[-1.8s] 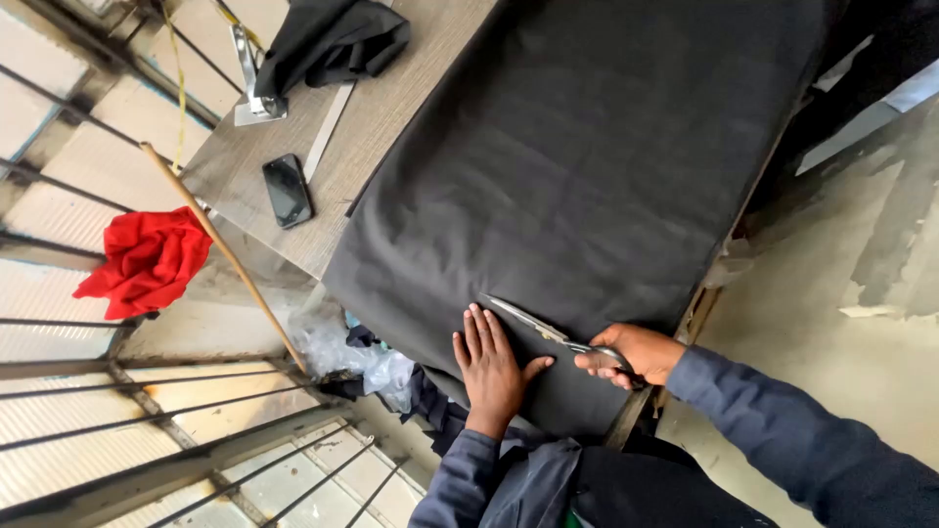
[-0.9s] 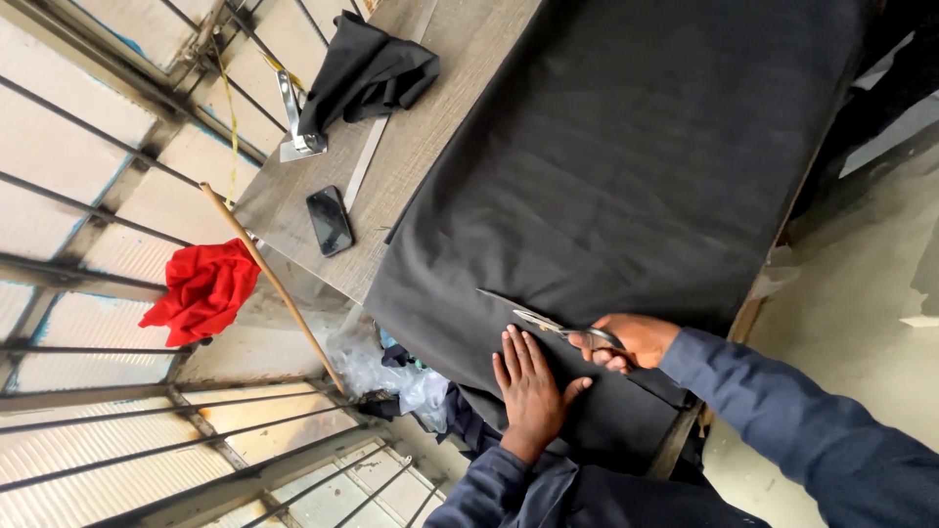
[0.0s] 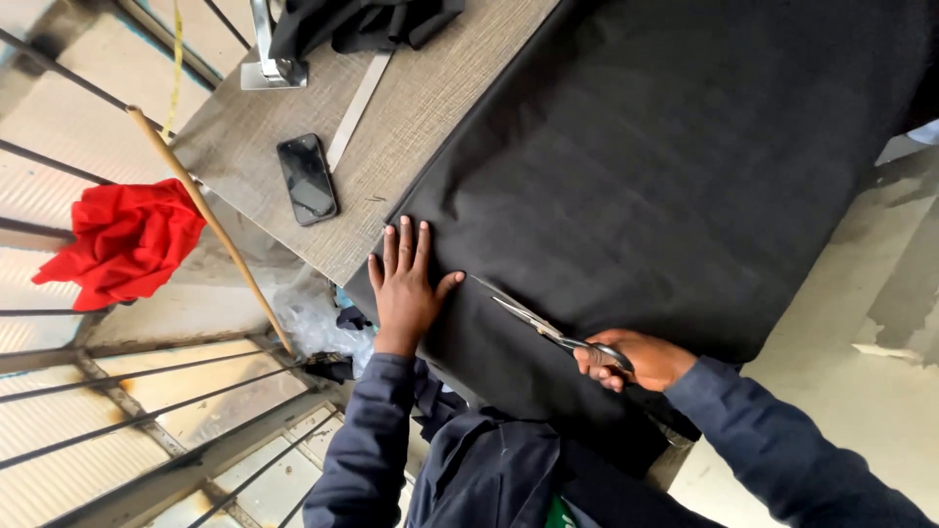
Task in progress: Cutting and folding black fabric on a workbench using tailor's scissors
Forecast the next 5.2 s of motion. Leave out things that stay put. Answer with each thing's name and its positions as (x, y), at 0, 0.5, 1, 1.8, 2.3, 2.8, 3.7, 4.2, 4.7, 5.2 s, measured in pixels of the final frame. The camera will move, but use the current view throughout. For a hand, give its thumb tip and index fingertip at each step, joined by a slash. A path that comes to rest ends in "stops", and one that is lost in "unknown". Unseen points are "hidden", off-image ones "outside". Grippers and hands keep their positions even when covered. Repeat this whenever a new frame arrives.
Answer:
tailor's scissors with black handles: (555, 334) (543, 325) (531, 315) (503, 285) (481, 261) (458, 250) (571, 390) stops
loose length of black fabric: (491, 367) (491, 367) (491, 367) (491, 367) (491, 367) (491, 367) (518, 447) (547, 470) (637, 482) (785, 525)
left hand: (464, 276)/(426, 226) (429, 257)/(410, 223) (427, 260)/(408, 225) (409, 263)/(384, 234) (401, 263)/(381, 239) (404, 262)/(376, 241) (514, 510)/(521, 496) outside outside outside
right hand: (577, 349)/(583, 368) (563, 344)/(572, 360) (542, 334)/(553, 350) (504, 313)/(516, 322) (477, 289)/(491, 303) (447, 280)/(465, 291) (611, 465)/(612, 426) (576, 393)/(581, 335) outside/(714, 485) (788, 490)/(760, 457)

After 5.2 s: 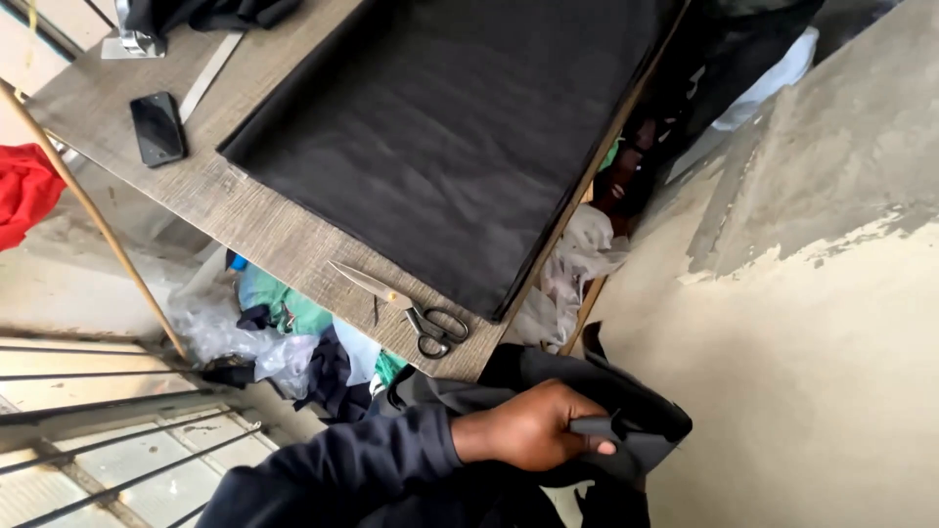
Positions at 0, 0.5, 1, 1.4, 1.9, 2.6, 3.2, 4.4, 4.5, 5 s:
loose length of black fabric: (587, 403) (799, 415) (637, 458) (537, 421) (487, 472) (629, 423) (597, 426) (631, 450) (638, 458) (662, 480)
left hand: (613, 450)/(575, 445) (557, 452)/(550, 410) (494, 462)/(523, 426) (503, 515)/outside (495, 509)/(541, 525) (435, 357)/(458, 346) (542, 427)/(563, 361) (688, 417)/(685, 416) (703, 427)/(710, 422) (722, 445)/(733, 435)
right hand: (586, 372)/(572, 355) outside (811, 475)/(772, 431) (599, 409)/(575, 418) (440, 453)/(437, 457) (868, 468)/(845, 470) (693, 441)/(688, 416) (691, 411)/(678, 393) (692, 415)/(685, 391) (720, 438)/(709, 431)

